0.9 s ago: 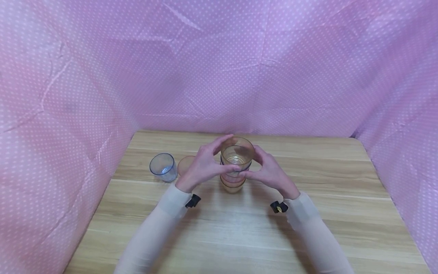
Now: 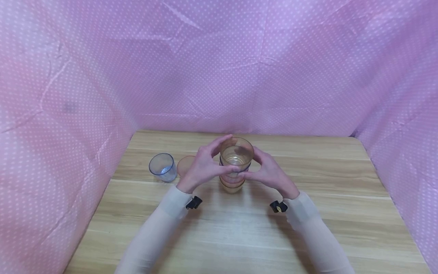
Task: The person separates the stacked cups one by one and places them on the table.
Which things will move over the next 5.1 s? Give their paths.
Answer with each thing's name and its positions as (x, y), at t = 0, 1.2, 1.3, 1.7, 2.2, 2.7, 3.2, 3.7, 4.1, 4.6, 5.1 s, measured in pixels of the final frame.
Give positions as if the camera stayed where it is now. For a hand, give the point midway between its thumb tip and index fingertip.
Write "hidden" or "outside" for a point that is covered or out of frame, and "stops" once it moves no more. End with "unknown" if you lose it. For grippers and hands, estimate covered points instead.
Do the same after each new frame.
translucent yellow cup: (236, 155) (213, 141) (209, 141) (199, 151) (191, 165) (188, 175) (187, 184) (182, 188) (171, 190) (158, 191) (152, 191)
left hand: (234, 151) (209, 137) (205, 138) (195, 150) (186, 165) (184, 176) (183, 185) (179, 189) (168, 191) (155, 192) (147, 190)

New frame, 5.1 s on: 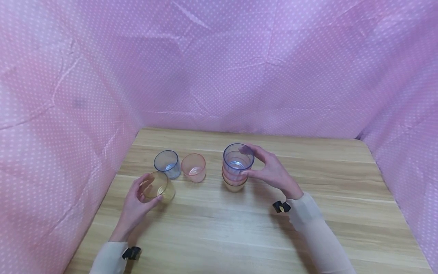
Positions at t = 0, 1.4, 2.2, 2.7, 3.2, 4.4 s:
left hand: (152, 187) (141, 180) (163, 170) (189, 159) (212, 151) (233, 158)

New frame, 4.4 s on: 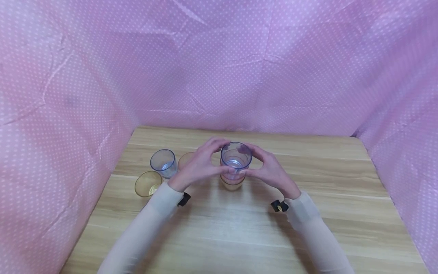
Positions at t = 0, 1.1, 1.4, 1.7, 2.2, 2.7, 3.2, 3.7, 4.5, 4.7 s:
right hand: (239, 159) (237, 165) stops

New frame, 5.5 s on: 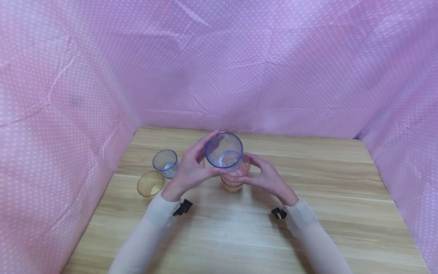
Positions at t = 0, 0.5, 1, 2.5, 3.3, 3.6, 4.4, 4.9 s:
translucent blue cup: (224, 152) (210, 155) (202, 162) (186, 181) (182, 186) stops
left hand: (220, 153) (205, 155) (198, 163) (183, 181) (179, 185) (179, 187) stops

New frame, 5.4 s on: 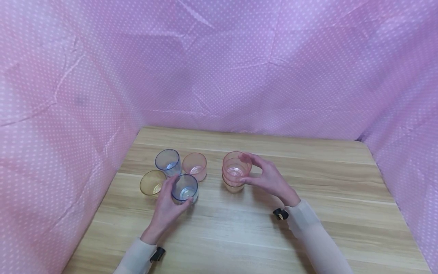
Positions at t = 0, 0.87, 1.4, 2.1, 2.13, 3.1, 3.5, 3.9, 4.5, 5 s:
left hand: (182, 189) (180, 188) (179, 185) (201, 172) (203, 171) (232, 162) (234, 164) stops

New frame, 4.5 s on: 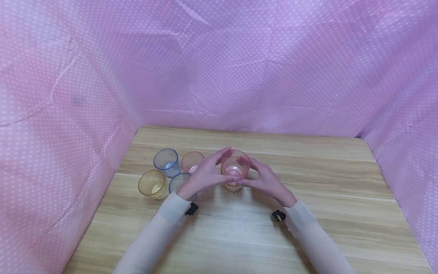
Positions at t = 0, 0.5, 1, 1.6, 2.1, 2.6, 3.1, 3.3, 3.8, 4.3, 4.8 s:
translucent pink cup: (235, 165) (235, 165) (235, 163) (234, 164) (231, 162) (227, 161) (213, 162) (204, 164) (190, 170) (176, 179) (163, 185)
left hand: (233, 164) (234, 164) (233, 164) (231, 163) (228, 161) (222, 161) (208, 163) (200, 166) (183, 174) (168, 181) (154, 189)

